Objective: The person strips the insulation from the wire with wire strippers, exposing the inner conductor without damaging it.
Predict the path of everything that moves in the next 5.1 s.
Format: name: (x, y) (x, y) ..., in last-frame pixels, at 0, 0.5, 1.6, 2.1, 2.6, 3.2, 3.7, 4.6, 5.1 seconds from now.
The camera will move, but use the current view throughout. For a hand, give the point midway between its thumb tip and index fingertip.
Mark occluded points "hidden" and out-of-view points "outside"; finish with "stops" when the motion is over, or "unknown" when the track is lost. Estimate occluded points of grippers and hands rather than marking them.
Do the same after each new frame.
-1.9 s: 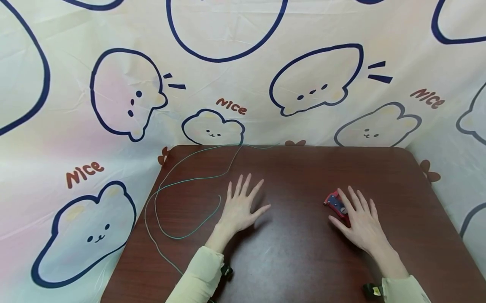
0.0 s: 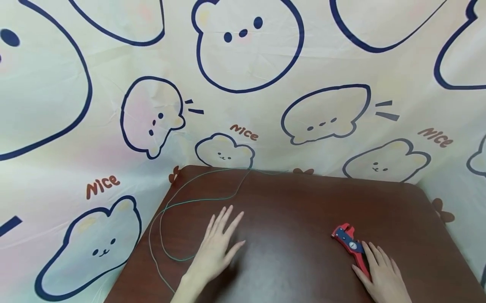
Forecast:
red and blue wire stripper: (354, 247) (354, 247) (354, 247) (354, 247) (350, 240) (353, 241) (337, 239) (324, 234) (325, 227)
thin green wire: (160, 225) (160, 225) (160, 224) (160, 224) (161, 223) (166, 225) (173, 224) (178, 223) (179, 222)
left hand: (239, 227) (214, 226) (219, 233) (216, 235) (221, 236) (233, 240) (246, 242) (261, 248) (262, 247)
right hand: (351, 254) (360, 258) (359, 260) (358, 259) (357, 255) (355, 247) (339, 253) (328, 256) (328, 252)

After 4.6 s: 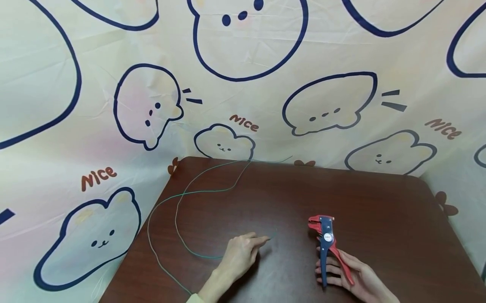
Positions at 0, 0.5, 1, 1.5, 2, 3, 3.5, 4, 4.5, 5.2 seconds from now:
red and blue wire stripper: (328, 241) (330, 238) (329, 240) (325, 245) (322, 245) (318, 250) (320, 253) (323, 258) (324, 262) (317, 256)
thin green wire: (176, 216) (177, 216) (177, 216) (177, 216) (176, 214) (177, 204) (177, 204) (178, 205) stops
left hand: (261, 241) (261, 241) (260, 240) (259, 240) (259, 239) (266, 233) (268, 236) (269, 243) (271, 247) (270, 238)
right hand: (328, 250) (328, 246) (318, 253) (309, 258) (306, 260) (304, 266) (307, 269) (315, 278) (317, 283) (308, 275)

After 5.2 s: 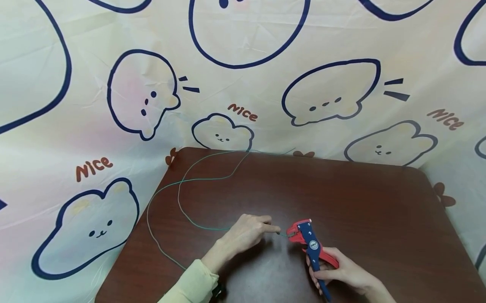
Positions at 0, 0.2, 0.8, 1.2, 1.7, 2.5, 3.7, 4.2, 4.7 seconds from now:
left hand: (268, 229) (266, 229) (265, 228) (270, 231) (270, 232) (270, 233) (270, 237) stops

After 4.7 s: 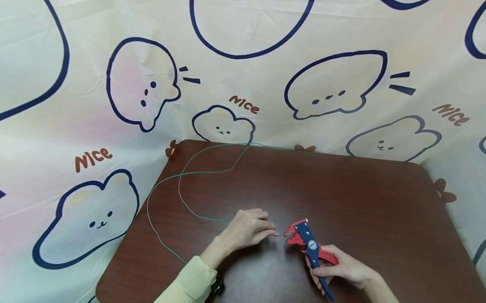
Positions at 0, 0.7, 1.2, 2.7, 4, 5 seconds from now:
red and blue wire stripper: (313, 247) (312, 244) (311, 242) (308, 240) (310, 236) (312, 238)
left hand: (271, 234) (271, 231) (270, 230) (270, 224) stops
right hand: (305, 266) (302, 261) (299, 261) (294, 257) stops

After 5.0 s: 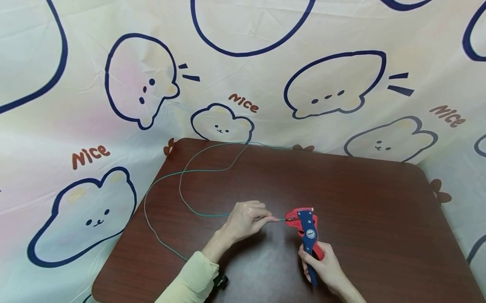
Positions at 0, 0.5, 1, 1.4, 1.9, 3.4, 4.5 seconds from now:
red and blue wire stripper: (311, 237) (312, 237) (356, 230) (347, 230) (316, 233) (310, 239) (313, 244)
thin green wire: (180, 186) (181, 186) (174, 183) (176, 182) (182, 185) (187, 186) (195, 186)
left hand: (270, 221) (270, 223) (251, 208) (256, 211) (264, 222) (267, 226) (267, 229)
right hand: (294, 253) (295, 255) (330, 243) (327, 243) (299, 252) (296, 258) (299, 262)

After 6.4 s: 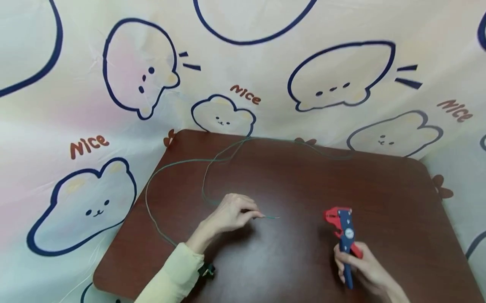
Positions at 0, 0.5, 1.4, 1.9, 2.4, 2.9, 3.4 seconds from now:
red and blue wire stripper: (349, 237) (332, 235) (322, 239) (318, 240) (317, 238) stops
right hand: (326, 257) (316, 254) (307, 258) (305, 257) (303, 256) (301, 254) (300, 254)

